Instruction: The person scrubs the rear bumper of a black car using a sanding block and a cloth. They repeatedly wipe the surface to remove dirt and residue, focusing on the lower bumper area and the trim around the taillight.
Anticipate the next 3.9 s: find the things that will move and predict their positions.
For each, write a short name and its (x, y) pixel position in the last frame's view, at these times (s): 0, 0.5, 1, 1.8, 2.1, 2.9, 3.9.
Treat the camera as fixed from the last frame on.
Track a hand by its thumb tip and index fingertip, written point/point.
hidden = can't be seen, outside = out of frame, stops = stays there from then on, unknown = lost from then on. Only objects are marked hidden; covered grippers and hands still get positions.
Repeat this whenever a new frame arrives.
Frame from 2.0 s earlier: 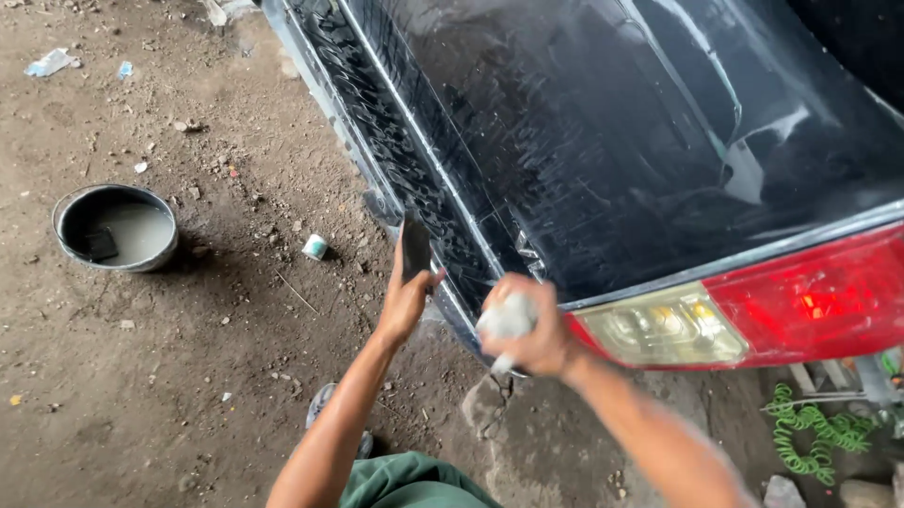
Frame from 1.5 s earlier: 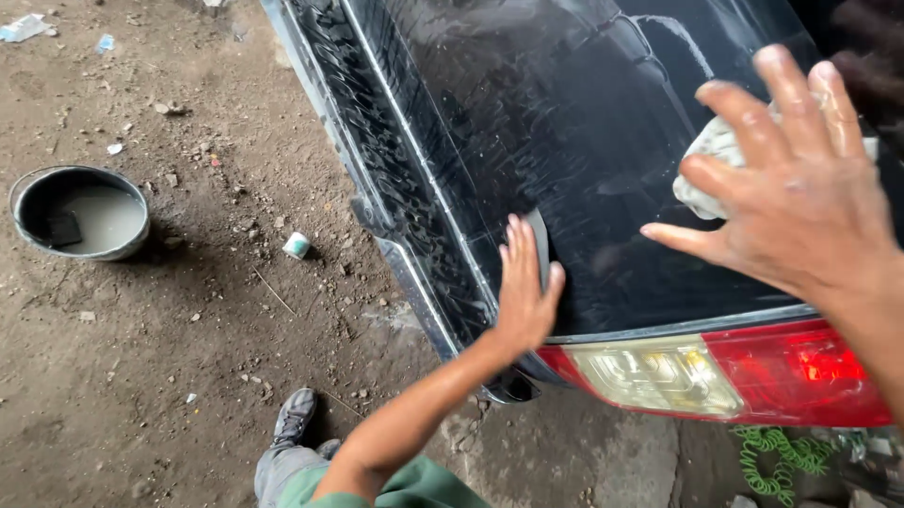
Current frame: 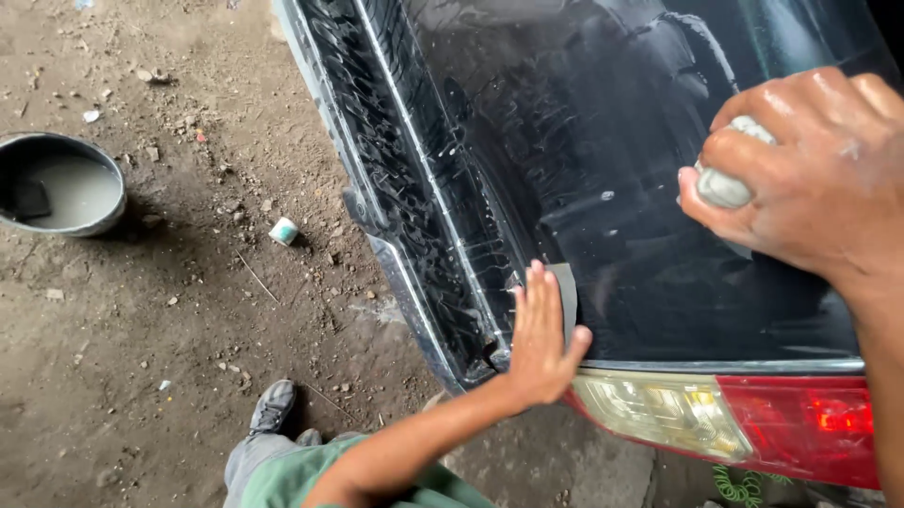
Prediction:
gray sanding pad: (559, 299) (526, 206) (476, 106) (461, 83) (496, 183) (459, 64) (570, 65)
white cloth: (732, 169) (720, 184) (725, 191) (769, 229) (766, 225) (742, 212) (707, 188)
left hand: (567, 294)/(529, 241) (541, 232)/(505, 184) (509, 152)/(470, 113) (492, 112)/(446, 67) (516, 189)/(469, 137) (502, 92)/(457, 49) (566, 105)/(510, 30)
right hand: (693, 172)/(732, 171) (682, 186)/(715, 178) (687, 196)/(718, 187) (710, 236)/(738, 221) (707, 231)/(739, 218) (687, 218)/(712, 199) (659, 199)/(680, 183)

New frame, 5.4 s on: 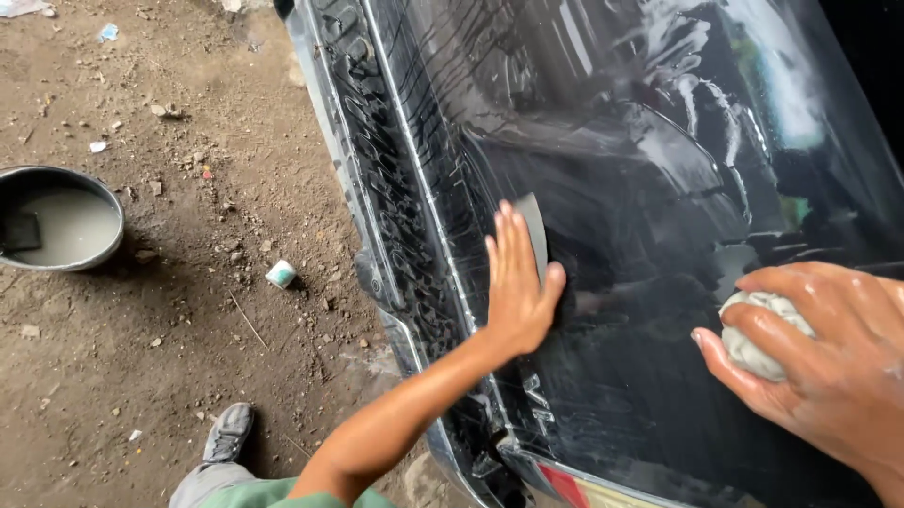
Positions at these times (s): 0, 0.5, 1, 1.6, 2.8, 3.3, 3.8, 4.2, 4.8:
gray sanding pad: (530, 233) (507, 160) (508, 135) (542, 157) (570, 268) (552, 219) (536, 142) (592, 179) (600, 239)
white cloth: (764, 334) (765, 344) (752, 330) (748, 337) (765, 318) (744, 290) (778, 271) (785, 293) (795, 273)
left hand: (543, 236)/(503, 191) (526, 190)/(489, 147) (555, 175)/(508, 133) (550, 185)/(509, 136) (583, 282)/(541, 226) (576, 266)/(535, 214) (572, 206)/(544, 165) (619, 251)/(587, 175) (629, 282)/(586, 219)
right hand: (708, 330)/(737, 324) (710, 340)/(740, 333) (701, 327)/(733, 321) (698, 330)/(732, 322) (730, 308)/(744, 302) (715, 297)/(741, 283) (751, 282)/(773, 264) (759, 294)/(781, 281) (756, 291)/(787, 254)

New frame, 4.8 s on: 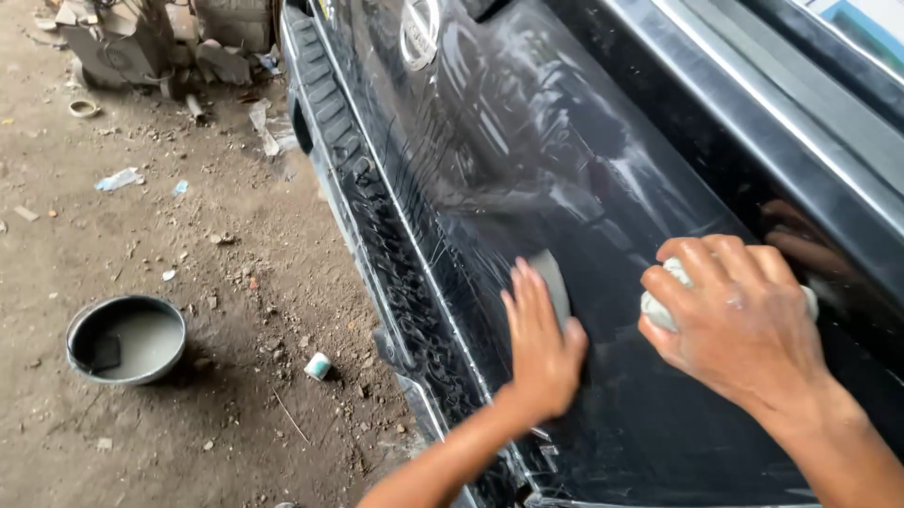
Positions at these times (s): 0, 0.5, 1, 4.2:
gray sanding pad: (548, 289) (581, 354) (562, 302) (463, 249)
white cloth: (672, 296) (681, 301) (681, 265) (690, 317)
left hand: (576, 324)/(535, 274) (585, 354)/(548, 302) (553, 303)/(521, 257) (492, 278)/(451, 237)
right hand: (651, 314)/(661, 282) (651, 328)/(656, 289) (633, 314)/(638, 272) (671, 286)/(692, 315)

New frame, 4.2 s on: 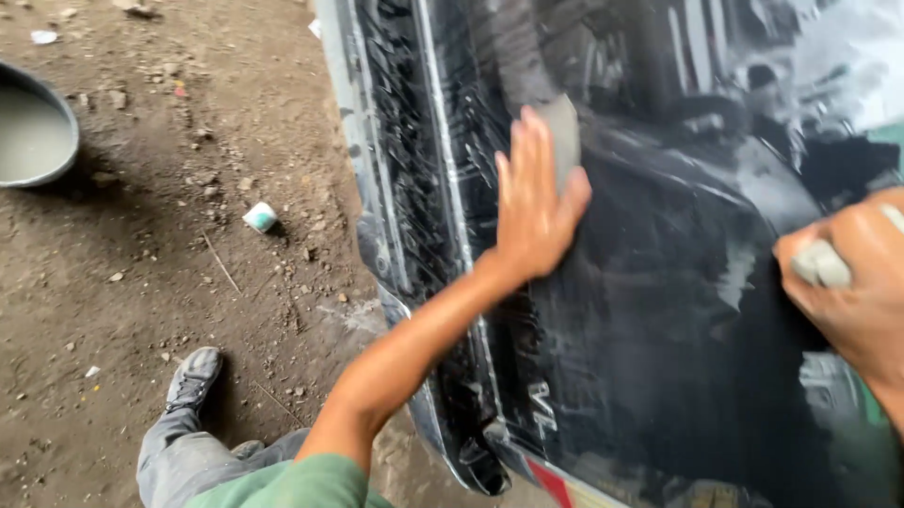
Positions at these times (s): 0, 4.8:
gray sanding pad: (558, 141) (638, 305)
left hand: (589, 182)/(542, 123) (634, 311)/(596, 235)

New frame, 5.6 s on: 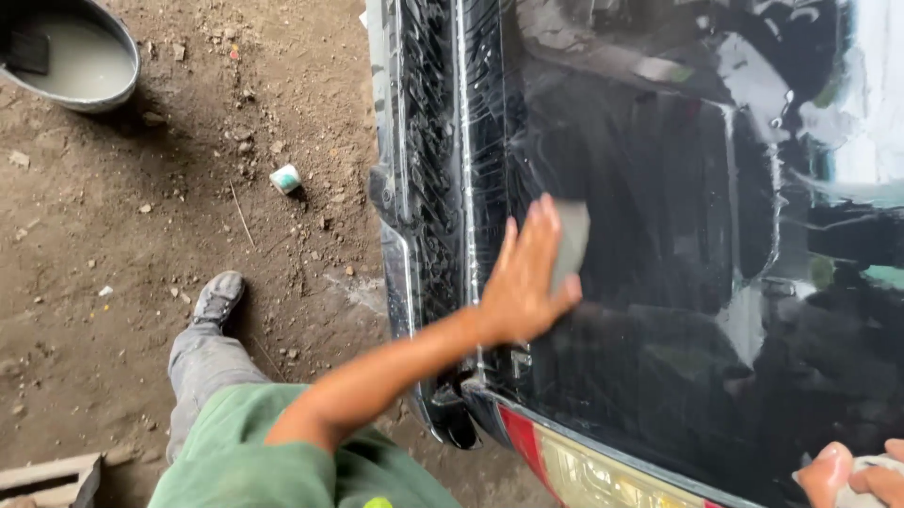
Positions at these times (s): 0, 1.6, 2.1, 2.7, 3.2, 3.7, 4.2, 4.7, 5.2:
gray sanding pad: (566, 244) (516, 221) (500, 88) (427, 68) (167, 296) (210, 256) (218, 242) (190, 197) (270, 256)
white cloth: hidden hidden hidden hidden (134, 341) (126, 225) (188, 194) (134, 131) (234, 108)
left hand: (578, 293)/(554, 222) (529, 238)/(501, 183) (515, 136)/(491, 88) (386, 72)/(408, 84) (153, 323)/(181, 328) (159, 222)/(175, 215) (186, 195)/(198, 176) (145, 116)/(169, 125) (229, 125)/(288, 119)

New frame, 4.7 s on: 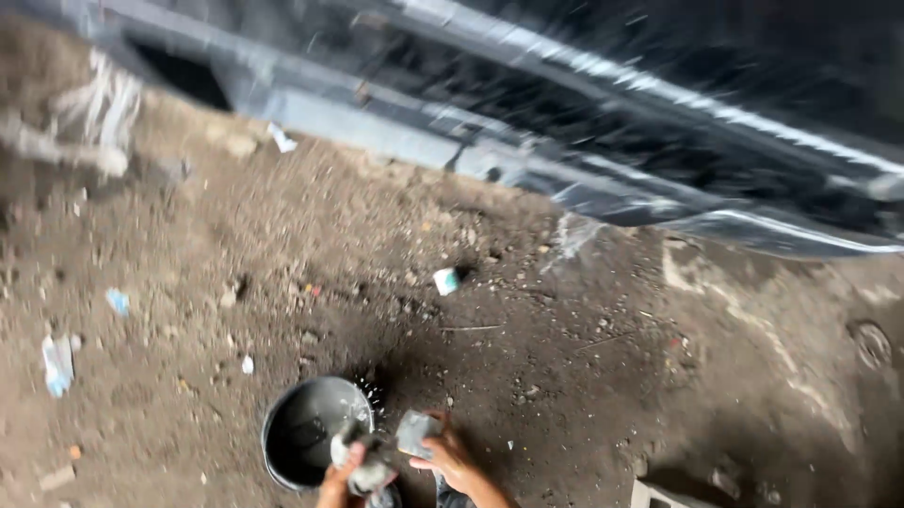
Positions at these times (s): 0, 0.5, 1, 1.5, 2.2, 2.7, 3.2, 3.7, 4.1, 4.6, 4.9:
gray sanding pad: (417, 433) (520, 398) (651, 354) outside outside outside outside (885, 163) outside (876, 147) outside
white cloth: (362, 457) (503, 396) outside outside outside outside outside outside outside outside outside
left hand: (357, 443)/(357, 423) (510, 407)/(530, 353) outside outside outside outside outside outside outside outside outside
right hand: (424, 439)/(431, 410) (467, 367)/(450, 360) (661, 352)/(658, 331) (865, 218)/(892, 212) outside outside outside/(897, 221) (874, 142)/(867, 149) (896, 128)/outside (869, 135)/outside (900, 150)/outside

